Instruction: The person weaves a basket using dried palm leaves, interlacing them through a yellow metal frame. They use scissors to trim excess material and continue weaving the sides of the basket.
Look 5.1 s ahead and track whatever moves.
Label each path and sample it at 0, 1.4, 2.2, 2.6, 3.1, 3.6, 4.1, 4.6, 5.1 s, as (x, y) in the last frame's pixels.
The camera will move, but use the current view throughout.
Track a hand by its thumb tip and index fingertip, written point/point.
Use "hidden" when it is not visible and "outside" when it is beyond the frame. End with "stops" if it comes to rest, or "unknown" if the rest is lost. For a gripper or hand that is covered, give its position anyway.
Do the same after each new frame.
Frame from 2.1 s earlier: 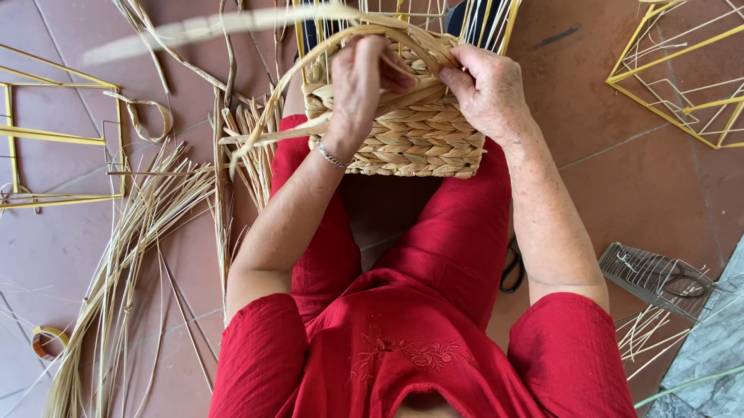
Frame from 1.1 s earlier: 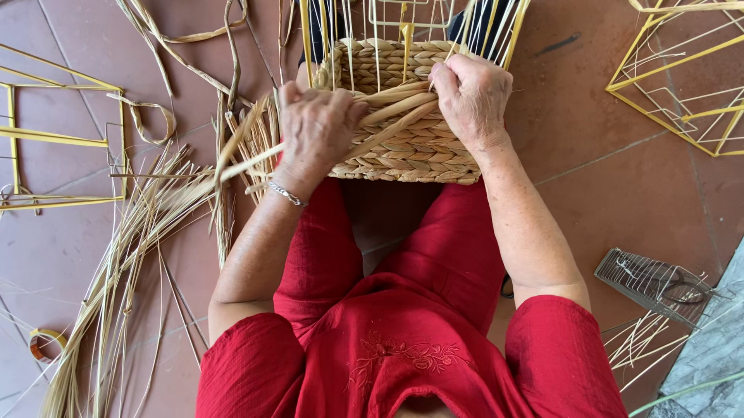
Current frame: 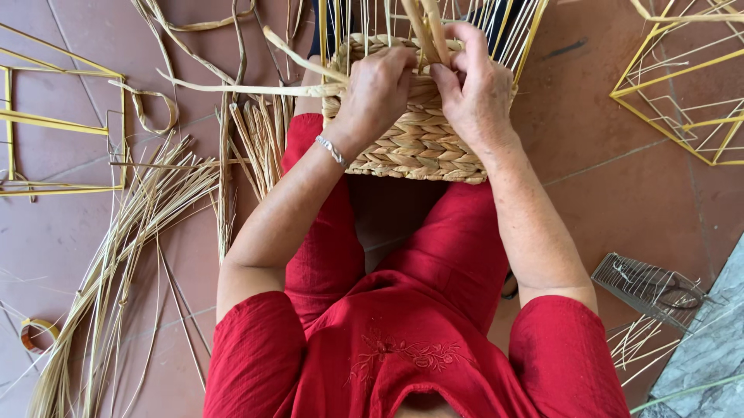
black-handled scissors: (509, 283) (509, 283) (509, 283) (509, 283) (526, 242) (526, 245) (485, 176) (466, 164) (451, 142)
dried palm leaf strands: (401, 64) (410, 58) (388, 88) (377, 107) (357, 79) (353, 79) (346, 81) (346, 82) (343, 76)
left hand: (414, 69)/(415, 64) (393, 62)/(397, 28) (368, 86)/(365, 84) (357, 69)/(359, 83) (243, 52)/(254, 56) (312, 71)/(315, 73) (308, 67)/(319, 70) stops
right hand: (435, 64)/(451, 33) (430, 73)/(441, 44) (429, 79)/(429, 72) (557, 109)/(561, 101) (505, 248)/(522, 240) (512, 258)/(529, 252) (495, 216)/(509, 184) (489, 200)/(489, 165) (475, 183)/(482, 142)

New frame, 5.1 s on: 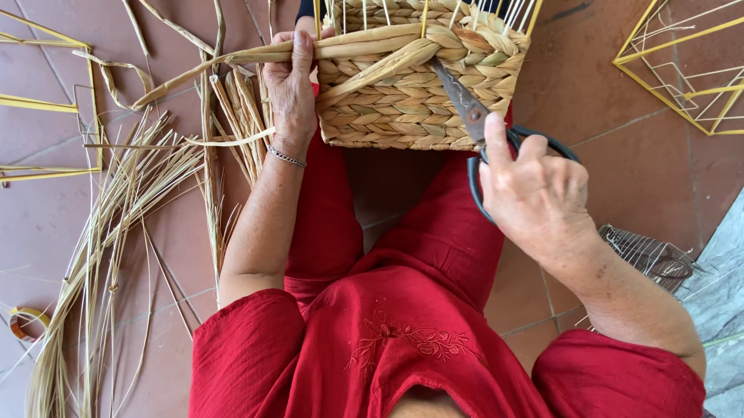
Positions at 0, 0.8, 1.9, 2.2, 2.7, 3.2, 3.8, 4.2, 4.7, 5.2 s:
black-handled scissors: (479, 123) (474, 119) (502, 146) (502, 138) (506, 132) (517, 126) (527, 119) (547, 149) (523, 194) hidden
dried palm leaf strands: (343, 46) (344, 42) (341, 45) (340, 42) (345, 44) (345, 45) (345, 46) (343, 49) (359, 75) (337, 55)
left hand: (301, 36)/(315, 43) (299, 34)/(312, 40) (293, 30)/(308, 38) (292, 30)/(306, 38) (296, 31)/(308, 39) (298, 35)/(311, 44) (298, 37)/(310, 45) (295, 33)/(306, 40) (332, 101)/(318, 91) (290, 42)/(305, 46)
right hand: (488, 164)/(497, 119) (476, 162)/(486, 115) (507, 184)/(517, 142) (508, 178)/(519, 136) (513, 170)/(525, 129) (528, 163)/(535, 120) (543, 149)/(540, 110) (561, 185)/(571, 143) (511, 218)/(528, 201) (434, 70)/(423, 32)

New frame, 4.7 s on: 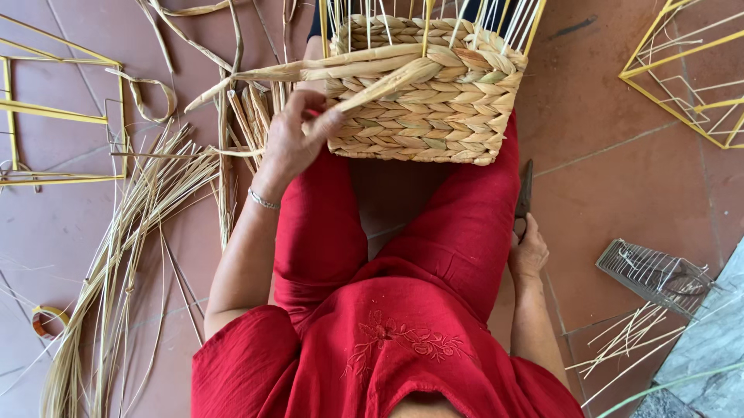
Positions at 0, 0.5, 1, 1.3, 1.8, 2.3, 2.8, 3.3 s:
dried palm leaf strands: (360, 88) (338, 69) (326, 28) (339, 28) (369, 83) (362, 63) (388, 26) (373, 69)
left hand: (333, 112)/(321, 102) (293, 56)/(308, 59) (406, 28)/(392, 23) (375, 54)/(388, 55) (372, 84)/(362, 50) (338, 65)/(347, 52) (390, 28)/(382, 22) (371, 78)/(353, 25)
right hand: (511, 230)/(527, 214) (431, 84)/(420, 48) (424, 49)/(427, 38) (421, 39)/(418, 34) (412, 52)/(419, 58) (402, 64)/(395, 52) (408, 53)/(409, 44) (391, 61)/(390, 58)

